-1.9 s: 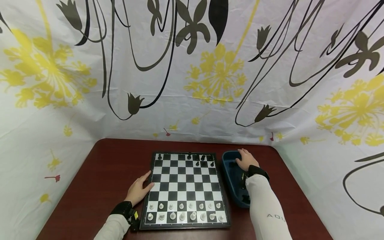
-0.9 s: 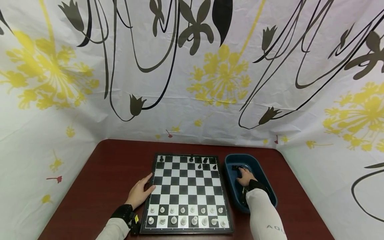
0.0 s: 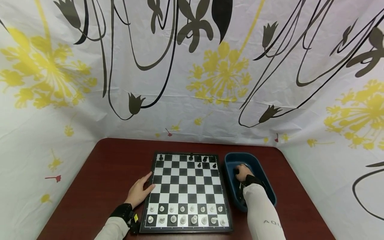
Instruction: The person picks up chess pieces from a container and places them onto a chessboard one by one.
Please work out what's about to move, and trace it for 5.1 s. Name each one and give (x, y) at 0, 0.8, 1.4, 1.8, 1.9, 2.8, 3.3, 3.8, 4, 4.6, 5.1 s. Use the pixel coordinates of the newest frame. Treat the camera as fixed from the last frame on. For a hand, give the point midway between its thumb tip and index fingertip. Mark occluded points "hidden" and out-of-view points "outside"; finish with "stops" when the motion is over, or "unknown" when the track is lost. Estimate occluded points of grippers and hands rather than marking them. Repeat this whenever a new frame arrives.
black chess queen: (237, 169) (240, 172) (240, 161) (234, 150) (232, 149) (192, 143) (182, 149) (182, 156) stops
right hand: (238, 173) (243, 174) (241, 163) (235, 152) (232, 150) (194, 140) (185, 147) (184, 152) (185, 153) (184, 155) (186, 145)

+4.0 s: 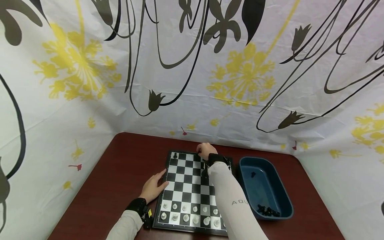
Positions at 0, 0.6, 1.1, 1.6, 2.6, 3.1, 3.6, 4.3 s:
right hand: (200, 154) (199, 155) (202, 145) (231, 148) (270, 179) (264, 196) (270, 209) (273, 202)

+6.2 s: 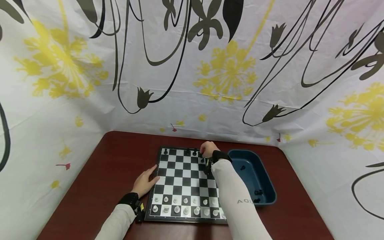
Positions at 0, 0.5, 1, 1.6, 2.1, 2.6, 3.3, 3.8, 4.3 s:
black chess pawn: (201, 155) (195, 158) stops
black chess knight: hidden hidden hidden hidden hidden hidden hidden (255, 189) (257, 181)
right hand: (204, 155) (198, 159) (197, 160) (213, 150) (245, 164) (259, 175) (259, 193) (257, 191) (261, 182)

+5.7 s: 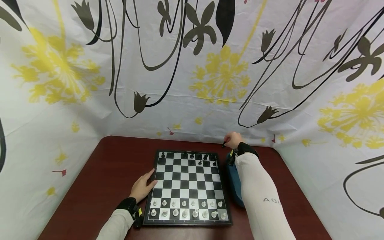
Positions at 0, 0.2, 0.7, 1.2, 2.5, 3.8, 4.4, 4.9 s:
black chess knight: (224, 143) (213, 143) (189, 144) (175, 153) (170, 155) stops
right hand: (225, 143) (216, 142) (192, 144) (178, 153) (182, 144) (242, 154) (240, 167) (238, 172)

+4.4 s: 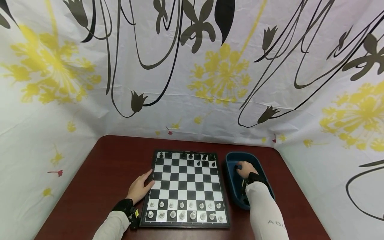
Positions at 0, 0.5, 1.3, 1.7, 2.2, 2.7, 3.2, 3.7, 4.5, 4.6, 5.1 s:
black chess pawn: (236, 167) (237, 171) (236, 171) (237, 171) (241, 170) (242, 161) (233, 150) (211, 145) (185, 159) (185, 160) (183, 162)
right hand: (240, 168) (238, 173) (238, 174) (239, 173) (244, 171) (245, 163) (236, 150) (213, 145) (187, 159) (187, 160) (185, 162)

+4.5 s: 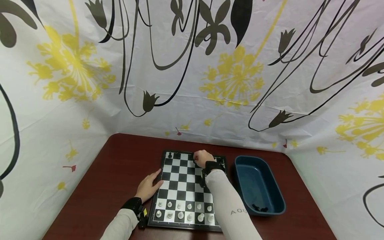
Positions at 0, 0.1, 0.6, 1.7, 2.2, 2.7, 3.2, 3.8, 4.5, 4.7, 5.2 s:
small black chess piece: hidden hidden hidden hidden hidden hidden hidden (256, 201) (259, 190) (258, 185) (254, 171)
right hand: (196, 160) (196, 161) (194, 163) (239, 161) (258, 175) (258, 190) (256, 204) (261, 206) (263, 194) (262, 189) (257, 175)

